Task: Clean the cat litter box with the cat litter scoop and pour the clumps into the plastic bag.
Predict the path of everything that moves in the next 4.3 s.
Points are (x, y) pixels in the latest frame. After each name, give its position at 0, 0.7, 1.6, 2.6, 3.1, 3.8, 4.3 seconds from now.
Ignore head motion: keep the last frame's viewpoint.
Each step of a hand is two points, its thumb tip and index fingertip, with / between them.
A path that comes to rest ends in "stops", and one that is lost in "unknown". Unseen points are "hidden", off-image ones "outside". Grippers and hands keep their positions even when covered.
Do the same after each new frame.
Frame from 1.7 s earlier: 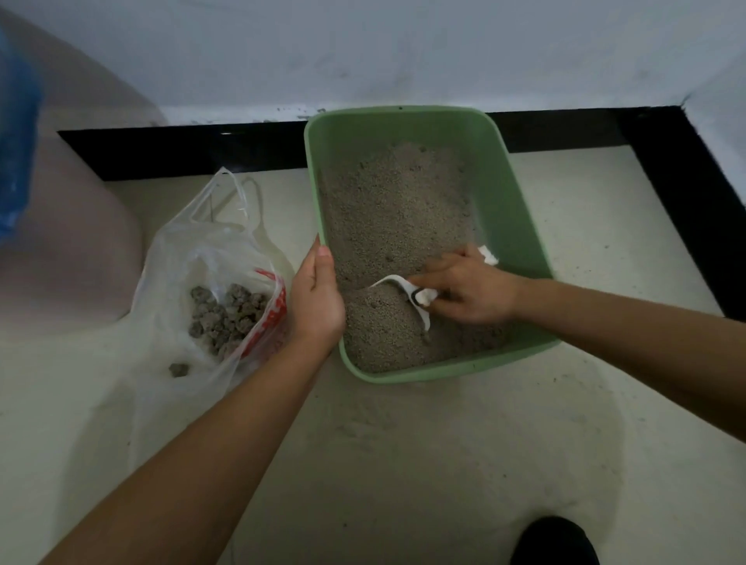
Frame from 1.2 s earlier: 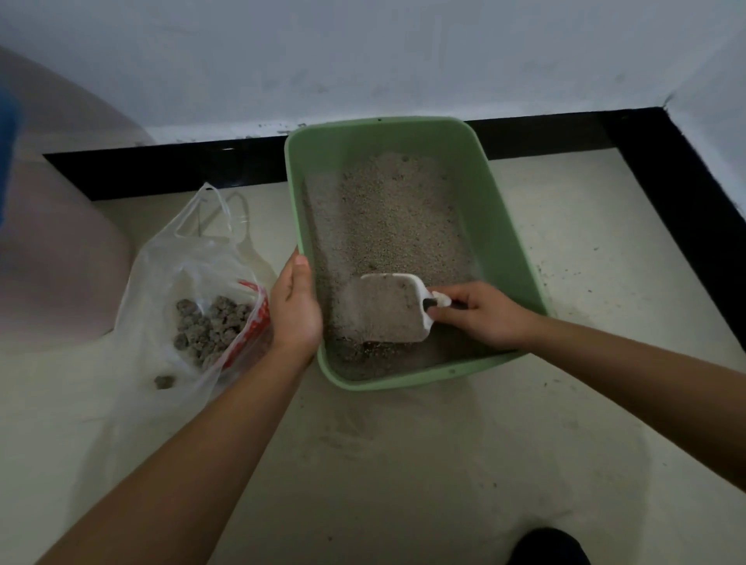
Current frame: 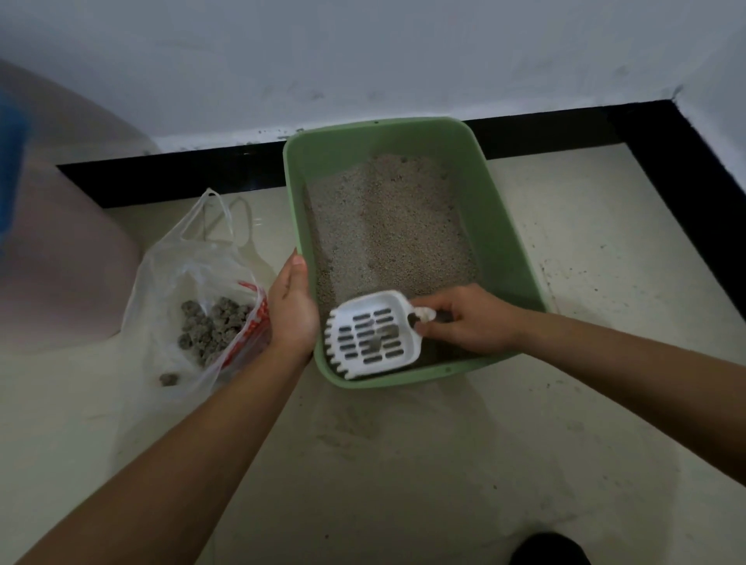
white slotted litter scoop: (378, 333) (364, 293) (206, 266) (471, 316) (409, 320) (385, 261) (385, 320)
left hand: (299, 254)/(304, 251) (287, 252)/(311, 255) (119, 288)/(135, 279) (307, 267)/(298, 246) (296, 267)/(297, 247) (299, 274)/(302, 249) (291, 271)/(304, 250)
right hand: (412, 319)/(397, 309) (403, 289)/(399, 290) (263, 275)/(212, 224) (491, 300)/(478, 286) (426, 323)/(439, 318) (418, 265)/(391, 233) (402, 316)/(387, 300)

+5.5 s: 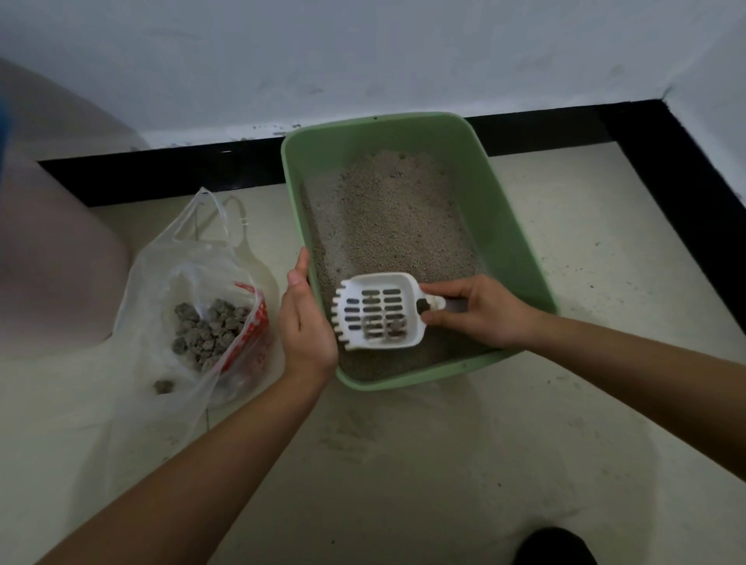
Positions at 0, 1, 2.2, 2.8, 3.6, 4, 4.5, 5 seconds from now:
white slotted litter scoop: (382, 310) (277, 203) (375, 269) (342, 213) (385, 299) (397, 322) (378, 296) (378, 280)
translucent plastic bag with red print: (195, 315) (215, 295) (193, 319) stops
left hand: (293, 275)/(303, 253) (160, 245)/(191, 240) (307, 264)/(299, 245) (300, 266)/(296, 246) (297, 269)/(297, 248) stops
right hand: (426, 320)/(411, 289) (314, 206)/(309, 187) (396, 260)/(376, 238) (368, 207)/(358, 185) (406, 301)/(391, 279) (418, 322)/(414, 318) (412, 295)/(397, 281) (417, 286)/(403, 267)

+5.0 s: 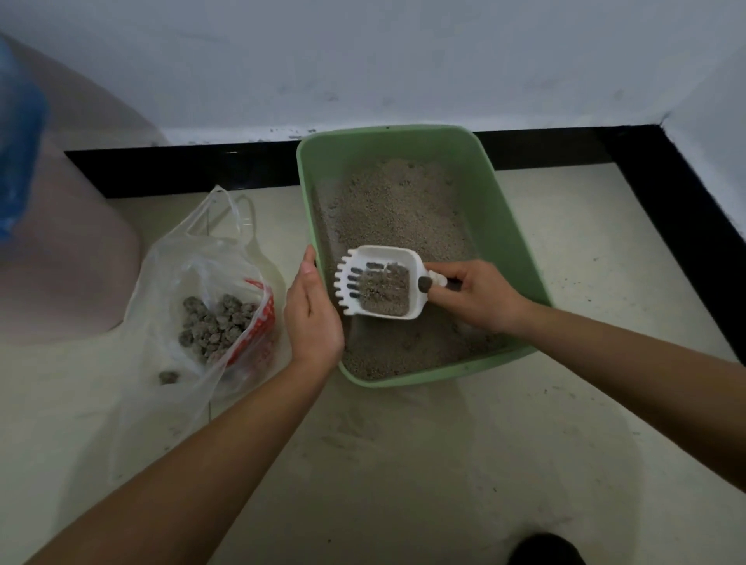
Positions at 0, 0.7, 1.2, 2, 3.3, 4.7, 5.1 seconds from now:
white slotted litter scoop: (385, 282) (377, 284) (297, 202) (316, 194) (383, 237) (370, 284) (345, 217)
translucent plastic bag with red print: (203, 311) (203, 311) (218, 298) (214, 294) (200, 308) stops
left hand: (305, 263)/(308, 246) (307, 262)/(307, 246) (149, 268)/(174, 265) (200, 257)/(205, 251) (266, 236)/(259, 231) (309, 255)/(307, 243) (308, 256)/(309, 244)
right hand: (422, 290)/(410, 271) (418, 285)/(403, 272) (335, 211)/(331, 201) (350, 199)/(351, 179) (417, 247)/(418, 232) (396, 284)/(405, 287) (356, 234)/(360, 231)

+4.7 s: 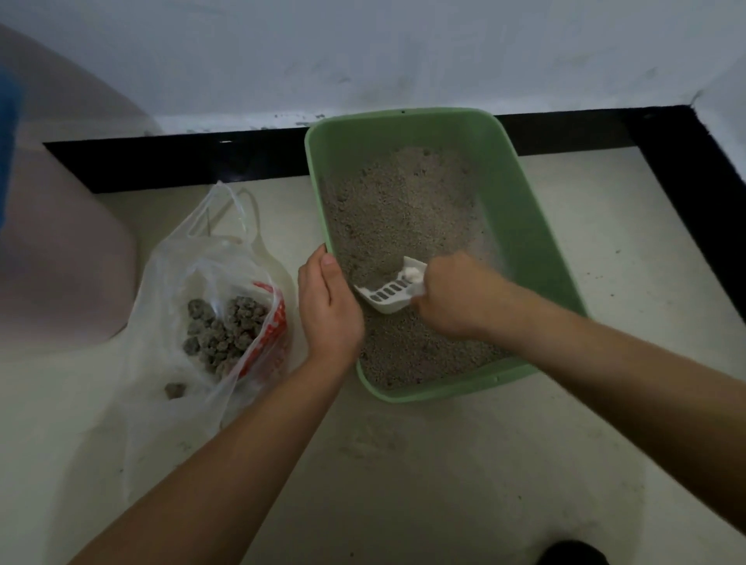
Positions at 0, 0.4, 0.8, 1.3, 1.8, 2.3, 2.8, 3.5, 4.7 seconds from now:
white slotted litter scoop: (392, 289) (359, 213) (359, 199) (363, 191) (363, 180) (375, 215) (384, 239) (376, 169) (371, 209)
left hand: (324, 258)/(320, 243) (323, 259)/(322, 244) (323, 260)/(322, 244) (326, 255)/(326, 241) (326, 256)/(327, 244) (312, 249)/(336, 252) (314, 255)/(348, 265) (321, 265)/(340, 264) (316, 252)/(330, 253)
right hand: (420, 289)/(430, 292) (372, 231)/(375, 228) (363, 227)/(377, 225) (398, 214)/(400, 194) (378, 195)/(384, 212) (399, 234)/(400, 244) (407, 263)/(408, 260) (414, 195)/(416, 160) (391, 202)/(405, 196)

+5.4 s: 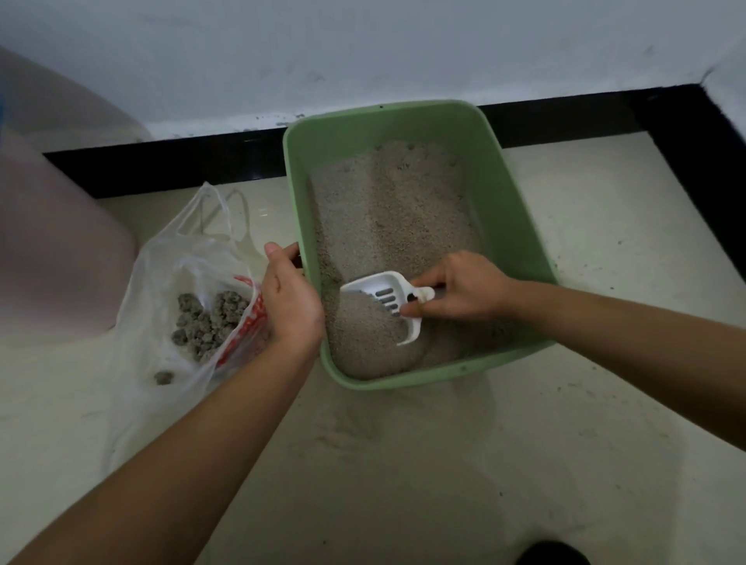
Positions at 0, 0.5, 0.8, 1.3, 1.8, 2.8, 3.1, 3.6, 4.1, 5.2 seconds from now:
white slotted litter scoop: (385, 305) (398, 268) (368, 281) (372, 295) (220, 241) (489, 193) (467, 162) (377, 166) (474, 158) (482, 249)
left hand: (266, 245)/(301, 242) (258, 246)/(310, 243) (247, 239)/(313, 246) (246, 234)/(321, 254) (81, 282)/(131, 278) (315, 212)/(277, 200) (311, 201)/(281, 186) (307, 197)/(287, 188) (294, 191)/(288, 188) (294, 208)/(284, 193)
right hand: (401, 305)/(401, 297) (431, 273)/(427, 273) (398, 283)/(399, 274) (400, 303)/(403, 293) (253, 253)/(265, 236) (518, 197)/(527, 212) (481, 185)/(496, 176) (403, 177)/(412, 164) (504, 163)/(530, 154) (507, 243)/(524, 238)

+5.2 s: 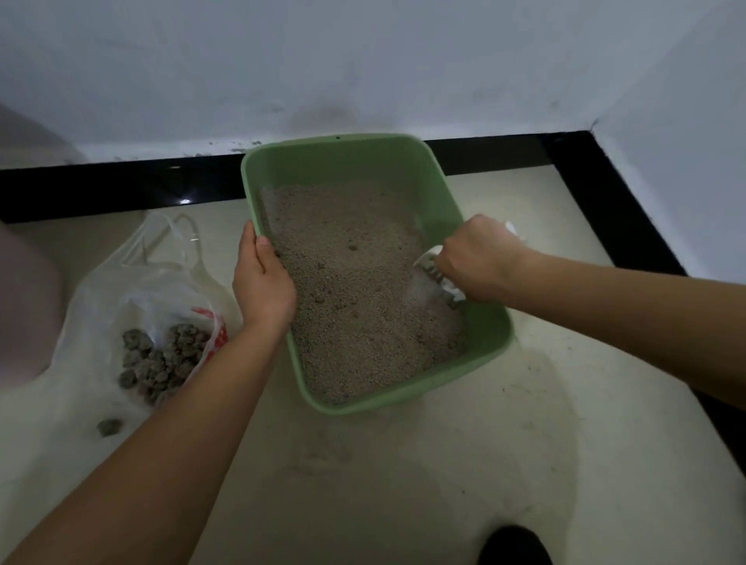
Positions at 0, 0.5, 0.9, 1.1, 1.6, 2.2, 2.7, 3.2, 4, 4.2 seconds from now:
white slotted litter scoop: (438, 274) (462, 321) (415, 288) (412, 245) (367, 202) (353, 214) (410, 281) (344, 305) (326, 249) (312, 228)
left hand: (259, 239)/(246, 222) (271, 276)/(280, 276) (267, 274)/(270, 271) (266, 275)/(271, 270) (266, 277)/(269, 274) (268, 278)/(264, 270) (269, 277)/(261, 268) (265, 274)/(270, 269) (267, 277)/(262, 271) (266, 276)/(263, 271)
right hand: (459, 268)/(474, 265) (478, 312)/(503, 302) (435, 286)/(450, 288) (434, 244)/(448, 247) (390, 191)/(400, 194) (369, 200)/(378, 212) (437, 260)/(446, 272) (355, 296)/(380, 319) (348, 253)/(353, 272) (329, 236)/(330, 247)

